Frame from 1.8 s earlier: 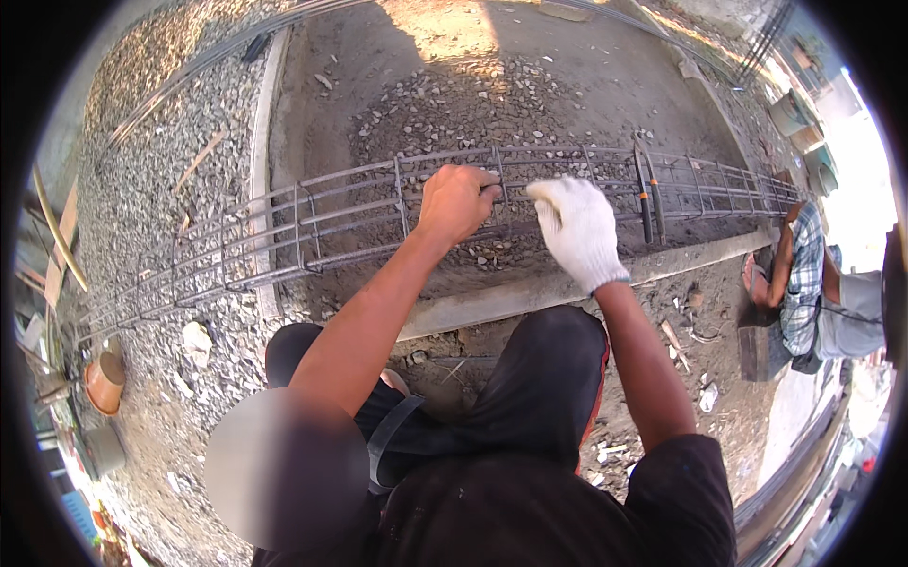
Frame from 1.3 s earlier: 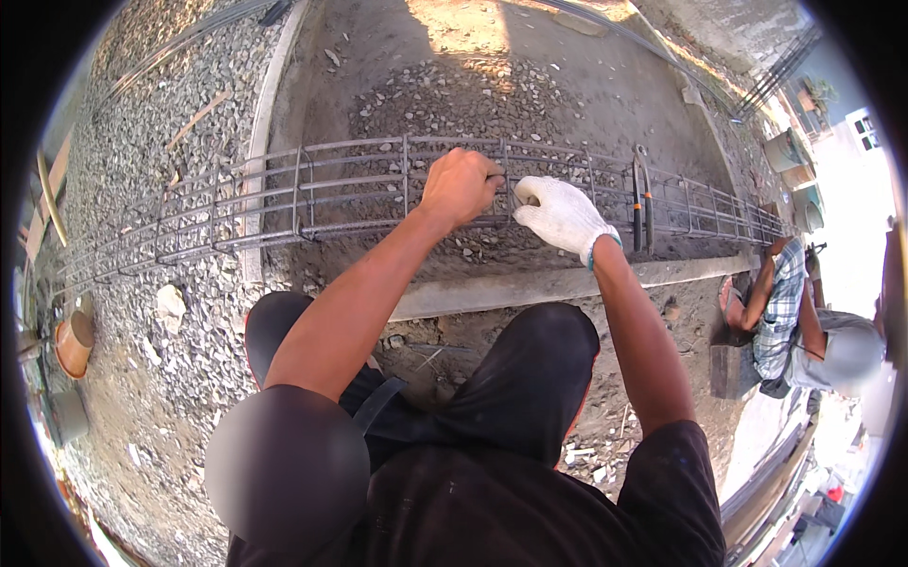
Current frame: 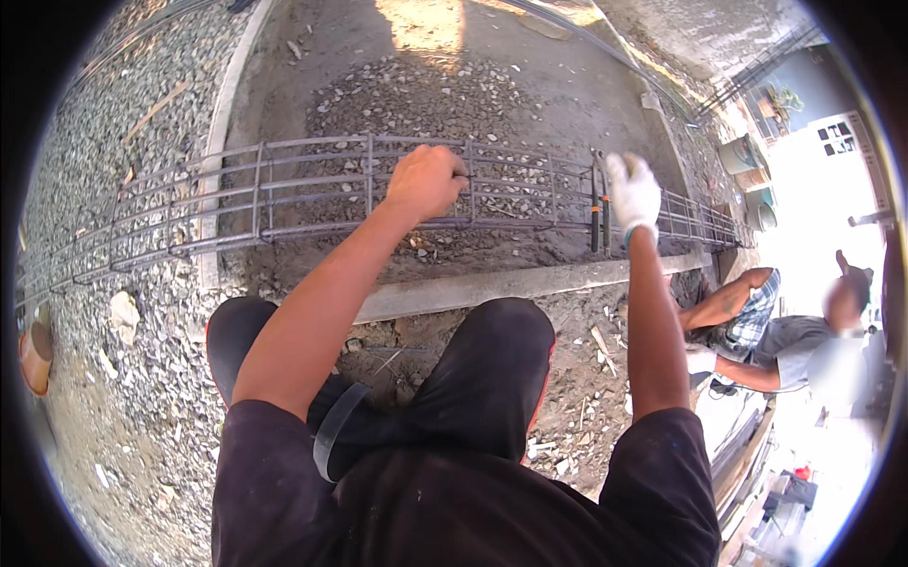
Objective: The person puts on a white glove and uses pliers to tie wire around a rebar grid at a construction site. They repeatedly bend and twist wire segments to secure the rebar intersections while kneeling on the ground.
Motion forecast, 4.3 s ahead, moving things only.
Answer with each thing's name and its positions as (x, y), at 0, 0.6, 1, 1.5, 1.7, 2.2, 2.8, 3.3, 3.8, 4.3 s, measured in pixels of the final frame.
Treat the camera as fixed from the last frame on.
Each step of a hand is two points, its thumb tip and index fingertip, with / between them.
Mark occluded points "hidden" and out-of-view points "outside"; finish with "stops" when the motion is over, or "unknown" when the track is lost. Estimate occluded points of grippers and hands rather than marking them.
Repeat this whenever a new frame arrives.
pliers with black and orange handles: (600, 203) (612, 201) (643, 215) (559, 191) (532, 159) (507, 154) (500, 159) (499, 168) (497, 160) (523, 171)
thin piece of tie wire: (471, 179) (449, 173) (436, 143) hidden hidden hidden hidden hidden hidden hidden
left hand: (463, 183)/(463, 173) (428, 184)/(428, 161) (413, 154)/(410, 137) (422, 121)/(417, 105) (426, 128)/(415, 117) (415, 138)/(413, 131) (405, 144)/(411, 139) (411, 149)/(424, 137) (425, 148)/(425, 139) (424, 149)/(424, 145)
right hand: (606, 161)/(624, 154) (601, 212)/(610, 204) (625, 222)/(628, 213) (598, 196)/(594, 188) (571, 160)/(564, 154) (557, 152)/(550, 143) (563, 153)/(556, 146) (554, 182)/(565, 159) (550, 164)/(553, 141) (549, 185)/(569, 187)

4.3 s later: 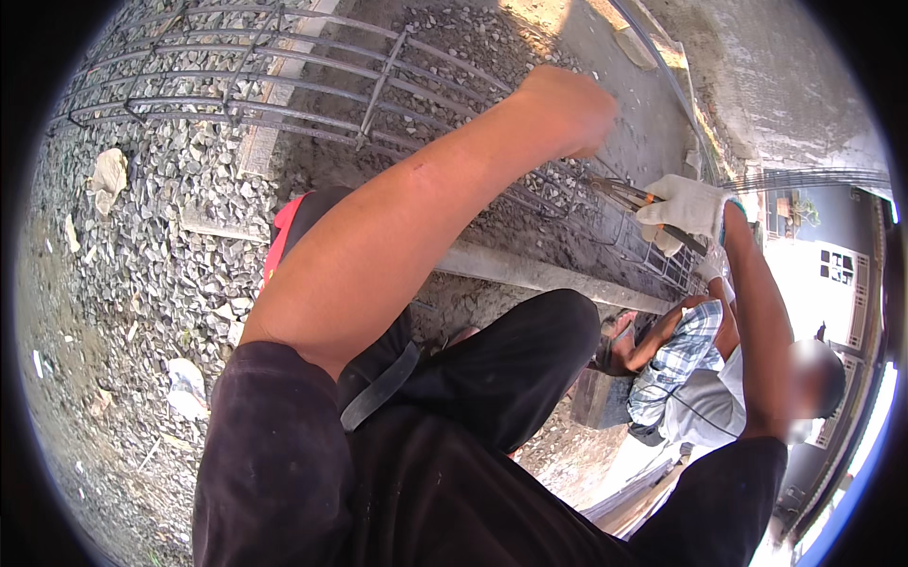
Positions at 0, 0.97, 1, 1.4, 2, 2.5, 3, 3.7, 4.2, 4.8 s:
pliers with black and orange handles: (641, 201) (663, 217) (664, 217) (672, 224) (681, 213) (677, 210) (673, 219) (700, 281) (669, 248) hidden
thin piece of tie wire: hidden hidden hidden hidden hidden hidden hidden (726, 169) (679, 105) (679, 219)
left hand: (571, 136)/(566, 130) (618, 227)/(638, 192) (625, 230)/(640, 194) (638, 213)/(641, 194) (654, 219)/(666, 187) (657, 213)/(664, 190) (647, 214)/(656, 178) (722, 152)/(701, 185) (674, 99)/(674, 113) (684, 225)/(674, 211)
right hand: (640, 216)/(650, 223) (630, 249)/(647, 253) (633, 248)/(648, 250) (680, 214)/(685, 204) (686, 208)/(689, 194) (679, 206)/(687, 191) (665, 227)/(674, 215) (700, 302)/(678, 255) (656, 264)/(665, 263) (705, 227)/(693, 210)

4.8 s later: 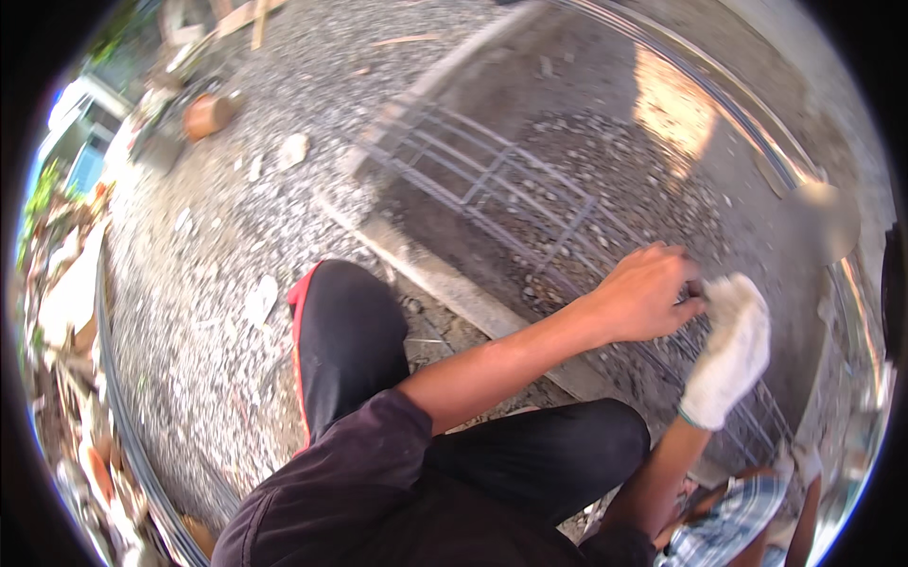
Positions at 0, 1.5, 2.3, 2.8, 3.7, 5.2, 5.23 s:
thin piece of tie wire: (702, 288) (602, 317) (638, 291) (636, 302) (644, 303) (654, 284) (655, 285)
left hand: (703, 292)/(694, 276) (592, 310)/(594, 300) (629, 268)/(603, 267) (637, 279)/(628, 279) (640, 272)/(635, 270) (649, 284)/(645, 280) (649, 284)/(645, 280)
right hand: (745, 303)/(731, 281) (622, 356)/(626, 340) (646, 343)/(650, 337) (634, 354)/(641, 343) (659, 337)/(656, 332) (646, 313)/(650, 300) (645, 315)/(647, 307)

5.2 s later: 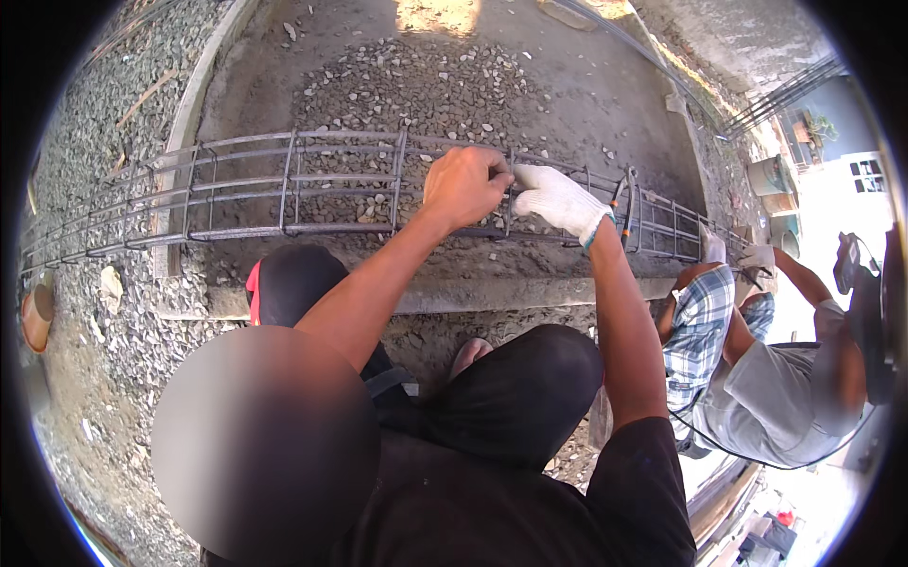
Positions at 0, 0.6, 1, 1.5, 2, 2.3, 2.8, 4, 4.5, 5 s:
pliers with black and orange handles: (626, 207) (626, 207) (626, 207) (626, 207) (626, 207) (626, 207) (626, 207) (620, 241) (572, 177) (566, 170)
left hand: (507, 181)/(500, 179) (509, 184)/(503, 182) (509, 181)/(504, 177) (513, 180)/(509, 175) (508, 189)/(509, 187) (503, 201)/(501, 192) (497, 196)/(497, 191) (468, 174)/(479, 143) (478, 168)/(486, 146) (480, 166)/(486, 145)
right hand: (517, 210)/(514, 200) (513, 234)/(513, 232) (507, 236)/(513, 239) (524, 224)/(541, 219) (547, 192)/(544, 190) (554, 192)/(544, 189) (533, 213)/(545, 213) (617, 247)/(628, 248) (606, 178)/(592, 156) (600, 170)/(574, 134)

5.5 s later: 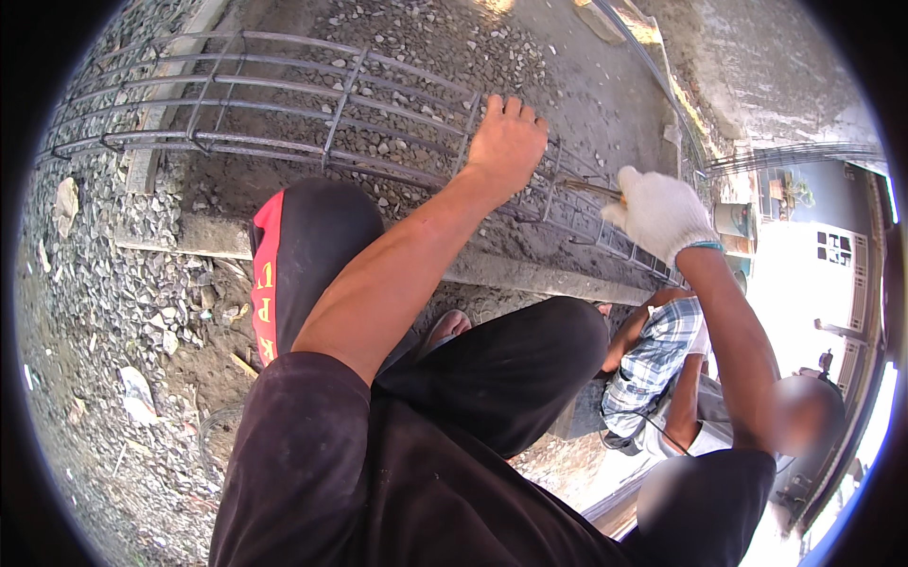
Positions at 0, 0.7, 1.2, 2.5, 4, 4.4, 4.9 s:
pliers with black and orange handles: (599, 191) (618, 204) (611, 204) (649, 183) (642, 213) (615, 220) (603, 205)
thin piece of tie wire: hidden hidden hidden hidden hidden (606, 145) (562, 23)
left hand: (516, 145)/(527, 125) (519, 148)/(533, 126) (516, 153)/(531, 129) (639, 202)/(654, 172) (646, 115)/(630, 150) (605, 141)/(582, 155) (561, 21)/(547, 51)
right hand: (615, 213)/(635, 201) (631, 218)/(642, 223) (613, 236)/(630, 240) (660, 184)/(669, 173) (615, 223)/(595, 199) (586, 222)/(581, 205) (589, 198)/(567, 188)

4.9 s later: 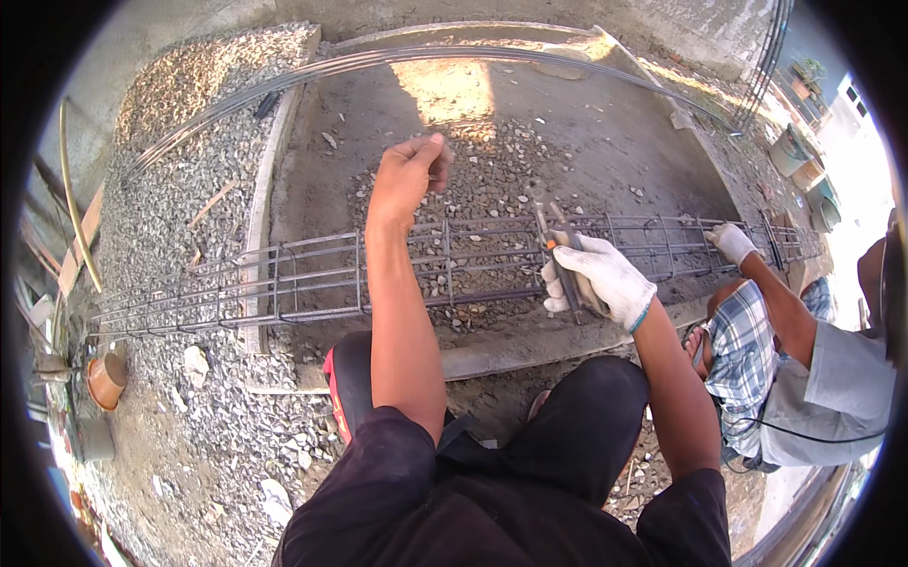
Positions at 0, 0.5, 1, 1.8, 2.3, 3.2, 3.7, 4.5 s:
pliers with black and orange handles: (558, 248) (512, 281) stops
thin piece of tie wire: (444, 139) (578, 184) (677, 219) (601, 251) (601, 247) (595, 235) (605, 242) (606, 252)
left hand: (442, 139)/(452, 164) (583, 187)/(579, 219) (662, 213)/(624, 241) (589, 238)/(580, 249) (592, 234)/(586, 233) (593, 249)/(587, 242) (598, 251)/(594, 244) (600, 251)/(597, 246)
right hand: (557, 247)/(545, 249) (593, 201)/(592, 183) (708, 220)/(687, 233) (614, 261)/(616, 273) (611, 264)/(615, 274) (605, 228)/(605, 227) (630, 250)/(621, 230) (614, 261)/(616, 259)

